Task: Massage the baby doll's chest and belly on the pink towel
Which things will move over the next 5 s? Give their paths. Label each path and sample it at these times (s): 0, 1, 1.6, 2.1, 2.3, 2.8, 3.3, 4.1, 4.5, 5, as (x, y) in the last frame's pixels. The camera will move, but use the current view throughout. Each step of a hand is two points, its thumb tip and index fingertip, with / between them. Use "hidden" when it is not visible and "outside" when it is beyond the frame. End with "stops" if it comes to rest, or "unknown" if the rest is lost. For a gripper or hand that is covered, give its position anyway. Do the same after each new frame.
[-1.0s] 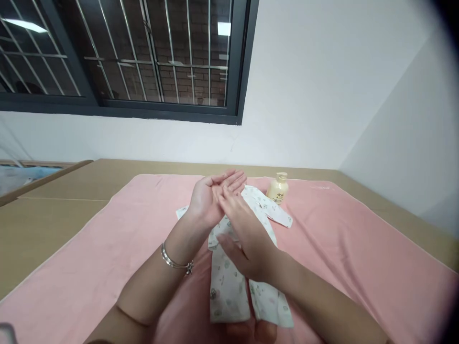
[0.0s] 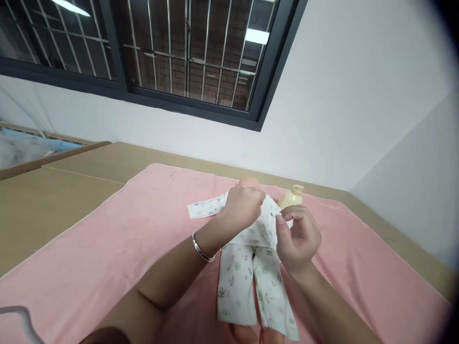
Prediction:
left hand: (250, 203)/(256, 210) (259, 194)/(255, 198) (281, 191)/(291, 196) (280, 185)/(295, 206) (268, 182)/(276, 195) (308, 224)/(314, 203) (297, 215)/(290, 179) (253, 186)/(255, 181) (247, 191)/(249, 185) (246, 191)/(247, 186)
right hand: (280, 217)/(281, 221) (265, 223)/(260, 229) (273, 206)/(273, 181) (295, 207)/(283, 194) (280, 215)/(274, 194) (304, 211)/(296, 185) unknown

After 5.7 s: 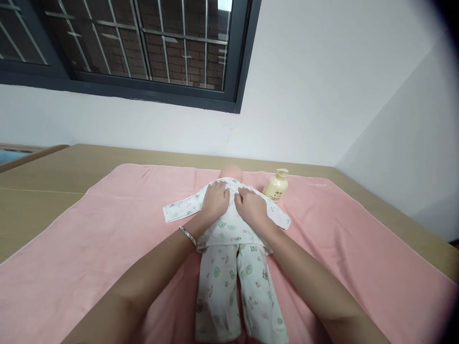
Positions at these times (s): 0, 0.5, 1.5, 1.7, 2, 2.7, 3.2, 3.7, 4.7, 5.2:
right hand: (239, 193)/(237, 194) (239, 194)/(237, 188) (234, 196)/(236, 192) (235, 192)/(236, 186) (233, 192)/(237, 184) (235, 192)/(238, 184) (235, 196)/(235, 196) (237, 193)/(236, 191) (234, 194)/(235, 183) (236, 199)/(237, 198)

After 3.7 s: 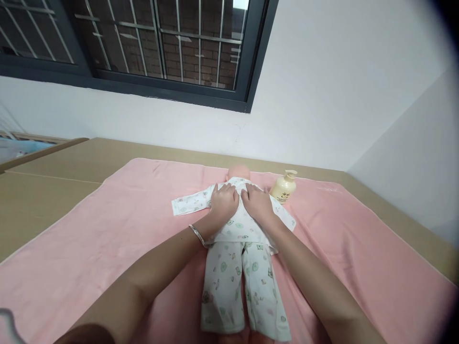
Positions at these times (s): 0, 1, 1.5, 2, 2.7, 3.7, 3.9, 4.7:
baby doll in white patterned pajamas: (240, 231) (238, 231) (239, 232) (241, 232) (239, 231) (246, 225) (251, 228) (243, 239)
left hand: (234, 191)/(237, 190) (234, 191)/(236, 183) (237, 194)/(233, 182) (237, 194)/(235, 189) (236, 192)/(236, 183) (232, 185)/(234, 180) (241, 168)/(246, 166) (251, 172)/(262, 177)
right hand: (244, 191)/(243, 189) (241, 192)/(243, 182) (243, 196)/(244, 196) (245, 191)/(245, 187) (244, 191)/(244, 178) (259, 183)/(252, 173) (289, 174)/(283, 160) (290, 176)/(284, 168)

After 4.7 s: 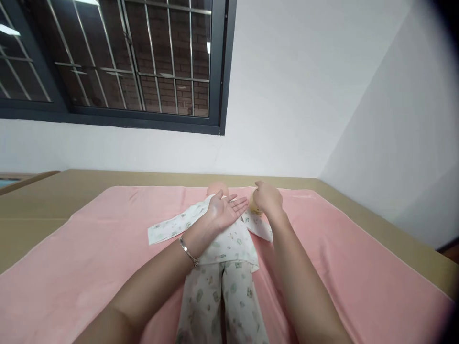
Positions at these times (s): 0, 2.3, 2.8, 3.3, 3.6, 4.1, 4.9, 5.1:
right hand: (260, 191)/(256, 184) (156, 332)/(176, 232) (171, 280)/(187, 208) (207, 213)/(206, 205) (220, 209)/(226, 202) (219, 211)/(224, 202) (217, 212)/(221, 214) (219, 209)/(220, 209)

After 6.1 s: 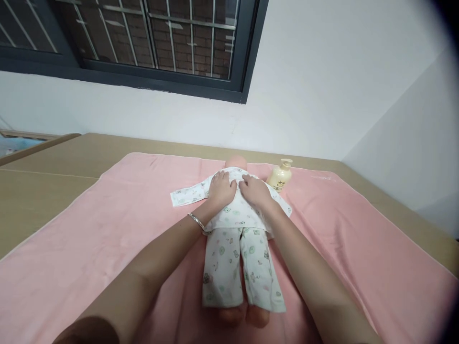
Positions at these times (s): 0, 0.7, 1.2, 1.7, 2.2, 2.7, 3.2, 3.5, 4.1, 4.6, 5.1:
left hand: (233, 180)/(229, 173) (236, 180)/(233, 179) (236, 181)/(233, 177) (237, 182)/(233, 177) (235, 181)/(233, 173) (236, 182)/(234, 177) (235, 180)/(234, 174) (236, 182)/(236, 182) (235, 182)/(233, 177) (235, 182)/(232, 174) (234, 183)/(234, 184)

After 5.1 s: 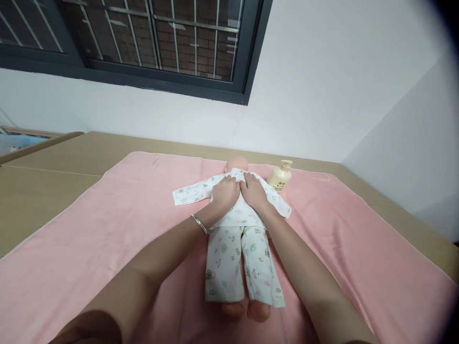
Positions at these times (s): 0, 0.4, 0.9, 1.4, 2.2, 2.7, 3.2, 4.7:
left hand: (236, 182)/(235, 184) (235, 182)/(233, 176) (235, 182)/(235, 183) (234, 182)/(233, 175) (234, 181)/(230, 171) (235, 181)/(231, 172) (236, 180)/(232, 172) (250, 169)/(259, 174)
right hand: (243, 181)/(243, 174) (243, 184)/(244, 187) (242, 181)/(243, 174) (241, 184)/(241, 187) (241, 181)/(240, 171) (243, 180)/(240, 170) (266, 166)/(265, 152) (289, 167)/(283, 158)

